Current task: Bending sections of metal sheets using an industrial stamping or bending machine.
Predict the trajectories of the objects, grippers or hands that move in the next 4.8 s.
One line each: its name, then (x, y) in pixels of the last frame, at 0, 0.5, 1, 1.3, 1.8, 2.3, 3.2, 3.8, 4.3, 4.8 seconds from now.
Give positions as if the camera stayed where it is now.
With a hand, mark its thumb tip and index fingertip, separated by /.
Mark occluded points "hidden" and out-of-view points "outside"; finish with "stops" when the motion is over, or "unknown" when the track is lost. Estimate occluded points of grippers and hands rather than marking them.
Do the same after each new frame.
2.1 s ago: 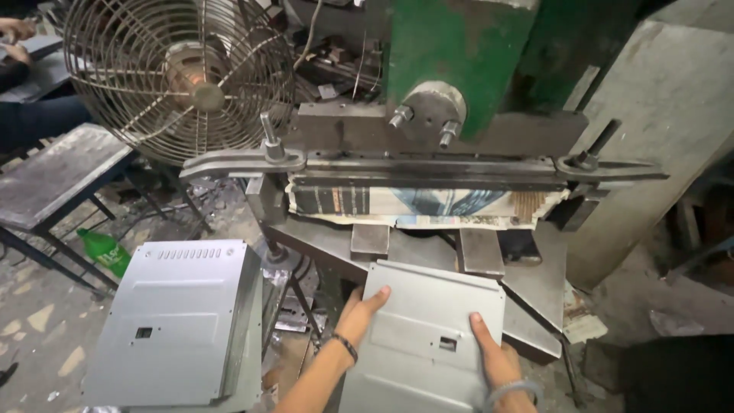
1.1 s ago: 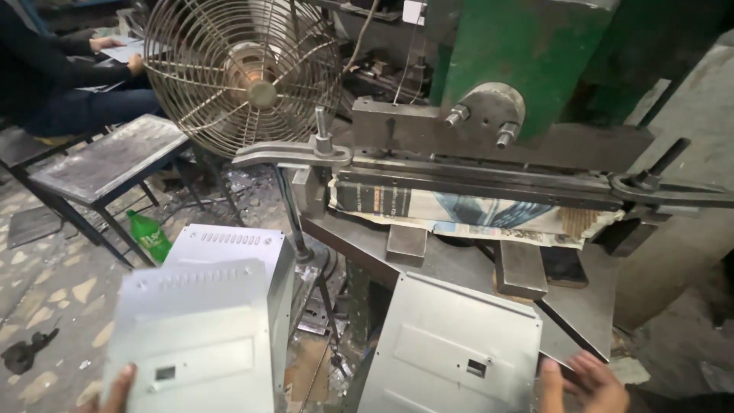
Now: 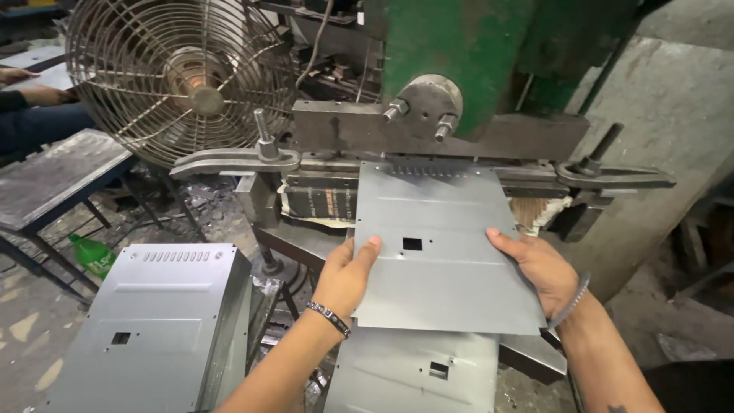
grey louvered metal sheet: (442, 241) (446, 243) (407, 335) (432, 244) (440, 235) (431, 273) (401, 373) stops
grey louvered metal sheet: (155, 325) (155, 325) (155, 325) (155, 325) (155, 325) (155, 325) hidden (151, 334) (165, 341) (436, 242)
left hand: (375, 240)/(386, 239) (386, 285)/(390, 273) (353, 239)/(334, 197) (369, 223)/(362, 225) (370, 211)/(371, 233) (348, 254)/(349, 249) unknown
right hand: (492, 231)/(479, 240) (491, 222)/(517, 202) (423, 300)/(429, 296) (487, 218)/(474, 232) (486, 206)/(472, 219) (496, 255)/(492, 261) (496, 282)/(486, 293) (468, 283)/(456, 291) (438, 304)/(423, 317) (499, 234)/(490, 241)

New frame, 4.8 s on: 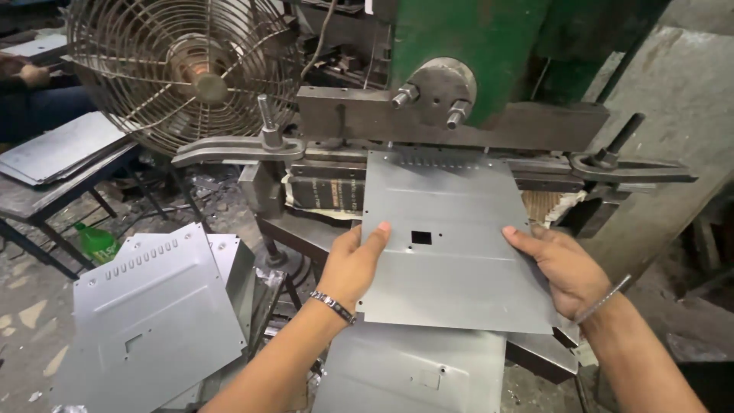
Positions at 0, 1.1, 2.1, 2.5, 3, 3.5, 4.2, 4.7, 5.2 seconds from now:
grey louvered metal sheet: (450, 235) (434, 280) (444, 235) (444, 234) (442, 234) (442, 231) (443, 242) (434, 366) (434, 366)
grey louvered metal sheet: (158, 327) (158, 327) (158, 327) (158, 327) (158, 327) (158, 327) (158, 327) (154, 324) (176, 288)
left hand: (386, 226)/(392, 237) (394, 340)/(401, 287) (379, 207)/(384, 224) (377, 209)/(381, 224) (378, 205)/(380, 216) (378, 203)/(386, 217) (374, 230)/(372, 232) (119, 350)/(118, 329) (147, 323)/(155, 305)
right hand: (510, 230)/(500, 237) (441, 257)/(450, 189) (508, 210)/(489, 219) (507, 210)/(490, 219) (501, 209)/(489, 216) (502, 206)/(489, 213) (508, 220)/(498, 227) (528, 301)/(515, 304) (479, 326)/(462, 332)

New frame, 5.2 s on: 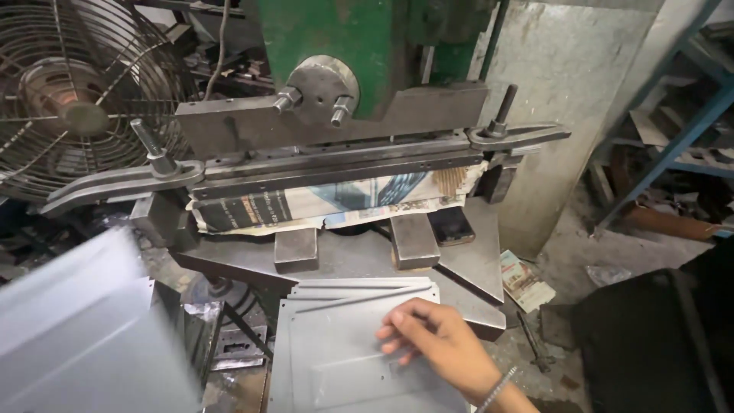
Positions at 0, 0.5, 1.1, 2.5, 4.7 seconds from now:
grey louvered metal sheet: (80, 356) (366, 234) (370, 233) (360, 228) (369, 380)
left hand: (51, 405)/(60, 381) (299, 254)/(309, 253) (302, 252)/(321, 255) (299, 223)/(308, 222) unknown
right hand: (400, 315)/(388, 324) (427, 220)/(417, 225) (428, 218)/(417, 227) (414, 182)/(400, 194) (436, 289)/(423, 299)

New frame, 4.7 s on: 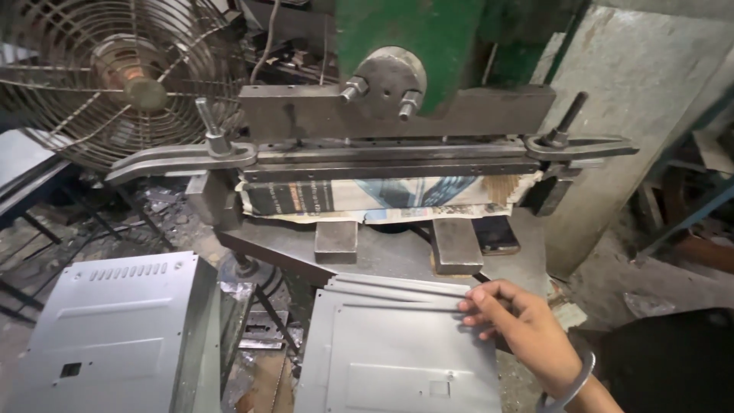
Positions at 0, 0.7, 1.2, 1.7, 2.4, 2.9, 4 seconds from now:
grey louvered metal sheet: (105, 350) (297, 283) (387, 251) (407, 231) (389, 353) (399, 253) (406, 242)
right hand: (481, 294)/(466, 303) (413, 399)/(426, 347) (458, 262)/(441, 269) (470, 244)/(454, 248) (415, 308)/(413, 238) (461, 241)/(451, 247) (466, 224)/(454, 231)

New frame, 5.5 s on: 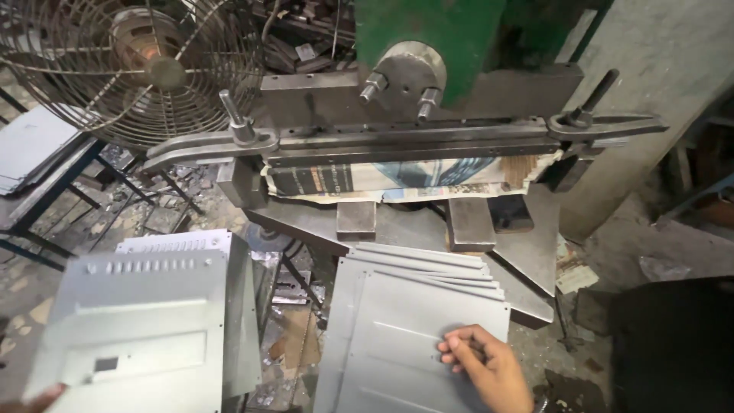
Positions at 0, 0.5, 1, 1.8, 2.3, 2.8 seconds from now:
grey louvered metal sheet: (138, 348) (153, 335) (144, 359) (90, 351) (361, 287) (438, 215)
grey louvered metal sheet: hidden (194, 303) (145, 312) stops
left hand: (70, 365)/(19, 389) (121, 348)/(51, 389) (101, 391)/(94, 397) (56, 397)/(53, 392) (285, 299)/(299, 283) (368, 222)/(377, 221)
right hand: (456, 340)/(448, 338) (459, 348)/(451, 343) (459, 349)/(453, 345) (457, 344)/(453, 344) (449, 278)/(450, 282) (489, 204)/(477, 213)

